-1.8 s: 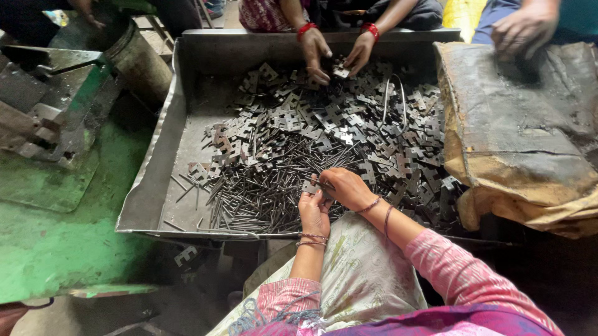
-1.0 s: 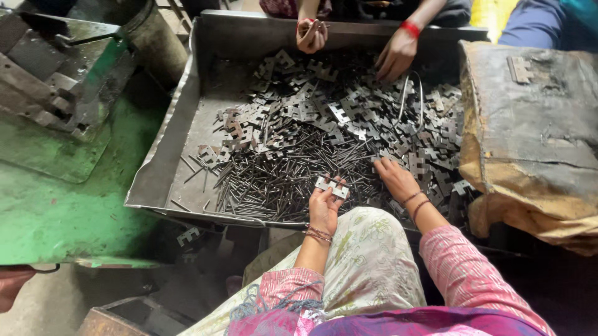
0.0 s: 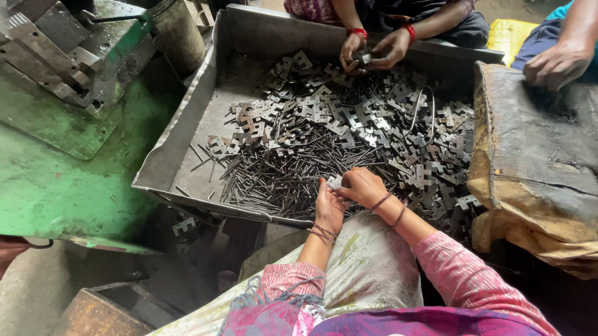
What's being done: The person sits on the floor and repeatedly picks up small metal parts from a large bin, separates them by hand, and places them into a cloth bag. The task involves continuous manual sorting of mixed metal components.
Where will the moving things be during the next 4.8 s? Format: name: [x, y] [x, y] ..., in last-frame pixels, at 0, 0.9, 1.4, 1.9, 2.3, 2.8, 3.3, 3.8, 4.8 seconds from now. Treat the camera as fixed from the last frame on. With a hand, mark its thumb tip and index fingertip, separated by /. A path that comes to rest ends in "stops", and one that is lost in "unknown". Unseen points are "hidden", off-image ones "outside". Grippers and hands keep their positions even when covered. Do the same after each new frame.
notched steel hinge leaf: [335, 183] [472, 161] [550, 149] [527, 141] [527, 141] hidden hidden hidden hidden
notched steel hinge leaf: [341, 183] hidden hidden [535, 141] hidden hidden hidden hidden hidden
notched steel hinge leaf: hidden hidden hidden hidden [285, 143] [293, 151] [333, 161] [341, 176] [343, 182]
left hand: [321, 180]/[339, 183] [413, 149]/[412, 163] [292, 143]/[292, 134] [286, 148]/[286, 143] [278, 157]/[283, 158] [291, 158]/[287, 152] [329, 165]/[330, 159] [340, 180]/[340, 173] [341, 181]/[343, 174]
right hand: [339, 189]/[347, 186] [432, 178]/[423, 168] [539, 159]/[548, 159] [339, 157]/[336, 148] [333, 160]/[329, 154] [324, 161]/[324, 159] [352, 162]/[352, 160] [355, 178]/[361, 175] [378, 163]/[373, 162]

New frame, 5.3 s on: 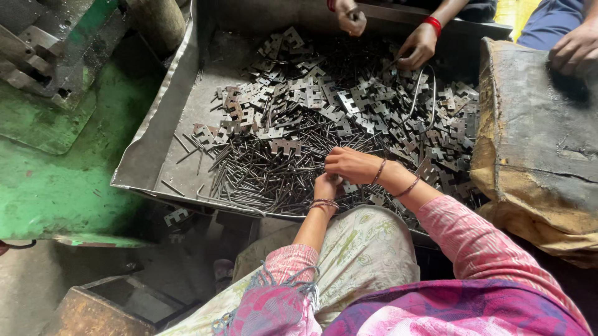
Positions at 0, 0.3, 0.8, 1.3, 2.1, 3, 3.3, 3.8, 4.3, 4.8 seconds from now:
notched steel hinge leaf: [347, 184] [343, 176] [329, 177] [333, 178] [340, 176] [337, 168] [338, 167] [340, 169] [337, 171] [357, 172]
notched steel hinge leaf: hidden [345, 156] [337, 152] [354, 163] [357, 165] [345, 171] [344, 169] [345, 168] [345, 175] [361, 177]
left hand: [339, 176]/[343, 174] [339, 175]/[344, 168] [326, 176]/[328, 167] [331, 175]/[333, 167] [336, 176]/[341, 171] [335, 171]/[337, 163] [338, 173]/[338, 161] [340, 171]/[335, 163] [338, 173]/[331, 160] [353, 173]/[346, 156]
right hand: [341, 179]/[328, 174] [364, 152]/[355, 144] [337, 160]/[346, 152] [359, 169]/[352, 154] [359, 167]/[351, 152] [345, 178]/[346, 160] [347, 168]/[347, 162] [348, 169]/[349, 159] [343, 185]/[343, 158] [356, 182]/[357, 170]

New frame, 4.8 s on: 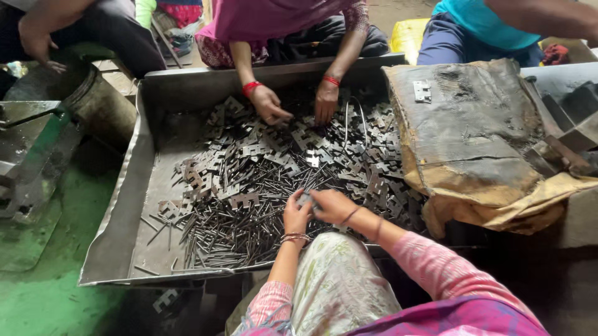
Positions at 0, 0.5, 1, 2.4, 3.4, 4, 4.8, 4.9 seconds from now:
notched steel hinge leaf: [305, 200] [472, 135] [455, 137] hidden hidden hidden hidden hidden
notched steel hinge leaf: [311, 203] [478, 135] [461, 136] hidden hidden hidden hidden hidden
tarnished notched hinge leaf: [245, 200] [254, 195] hidden [272, 203] [278, 208] [275, 215] stops
notched steel hinge leaf: hidden hidden hidden hidden [344, 171] [336, 176] [298, 189] [290, 190]
left hand: [310, 201]/[302, 187] [246, 191]/[245, 182] [247, 192]/[248, 191] [277, 211]/[272, 207] [280, 199]/[281, 197] [285, 209]/[285, 208] stops
right hand: [312, 209]/[311, 197] [459, 139]/[480, 135] [334, 173]/[333, 159] [361, 197]/[363, 193] [347, 177]/[346, 173] [336, 179]/[339, 178] [300, 188]/[302, 184] [291, 192]/[293, 191]

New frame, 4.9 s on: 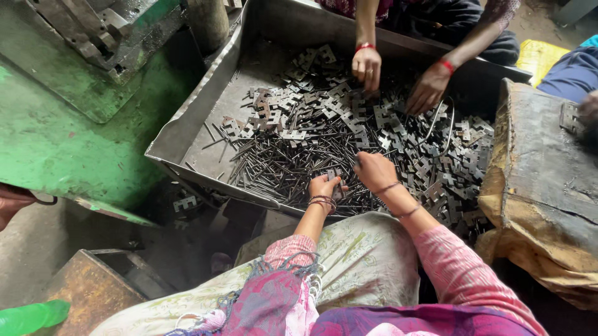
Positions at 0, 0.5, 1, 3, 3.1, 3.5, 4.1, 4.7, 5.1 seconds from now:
tarnished notched hinge leaf: [334, 180] [330, 174] [333, 169] hidden [573, 178] stops
notched steel hinge leaf: [358, 162] [350, 166] [342, 170] hidden hidden [581, 184] stops
notched steel hinge leaf: hidden hidden hidden hidden hidden hidden hidden [301, 123] [337, 163]
left hand: [338, 177]/[340, 177] [337, 175]/[339, 176] [338, 172]/[340, 173] [305, 136]/[309, 130] [316, 135]/[322, 129] [347, 140]/[345, 138] [293, 142]/[301, 131] [297, 121]/[297, 119] [331, 164]/[334, 156]
right hand: [358, 165]/[360, 164] [336, 171]/[340, 173] [343, 177]/[338, 164] unknown

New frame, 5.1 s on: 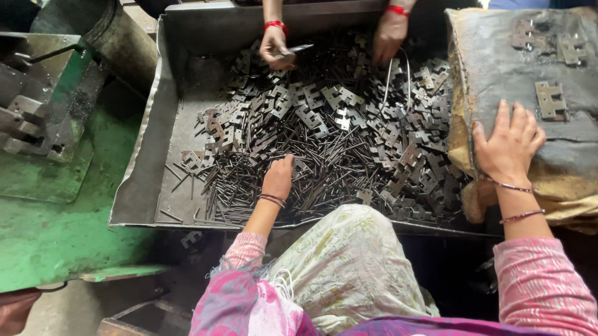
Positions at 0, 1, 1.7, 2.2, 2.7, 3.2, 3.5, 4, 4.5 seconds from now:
notched steel hinge leaf: [296, 164] [297, 165] [305, 176] [303, 183] [304, 183] [287, 180] [286, 180] [284, 175] [303, 158]
notched steel hinge leaf: hidden hidden hidden [383, 148] [329, 159] [295, 177] [298, 178] [299, 174] [316, 155]
left hand: [291, 168]/[291, 158] [287, 169]/[287, 166] [312, 174]/[309, 170] [309, 178]/[310, 172] [307, 175]/[310, 170] [301, 175]/[304, 174] [296, 179]/[298, 175] [295, 173]/[295, 167] [317, 157]/[319, 149]
right hand: [476, 127]/[505, 106] [475, 141]/[482, 122] [379, 148]/[389, 142] [390, 153]/[393, 145] [343, 155]/[339, 149] [306, 186]/[305, 183] [303, 198]/[300, 192] [301, 183]/[296, 164] [321, 168]/[315, 149]

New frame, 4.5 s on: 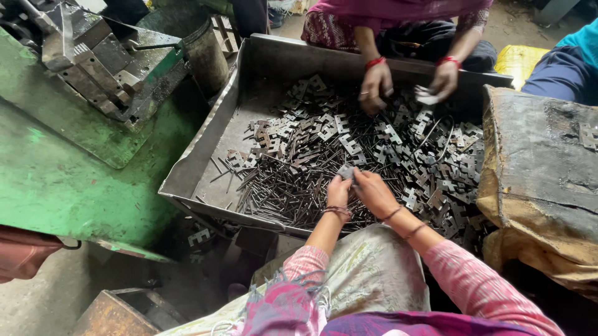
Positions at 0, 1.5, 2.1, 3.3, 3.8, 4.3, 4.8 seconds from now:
notched steel hinge leaf: [345, 173] [565, 176] hidden hidden hidden hidden hidden
shiny notched hinge leaf: hidden [319, 171] [342, 178] [347, 187] [345, 191] stops
notched steel hinge leaf: hidden hidden hidden hidden hidden [410, 187] [371, 178]
left hand: [350, 180]/[353, 173] [316, 174]/[320, 173] [342, 185]/[334, 172] [352, 191]/[348, 182] [347, 194]/[345, 186] stops
right hand: [356, 187]/[354, 170] [367, 180]/[357, 172] [382, 181]/[381, 176] [363, 191]/[361, 183] [385, 182]/[385, 174] [408, 208]/[408, 195] [376, 185]/[369, 181]

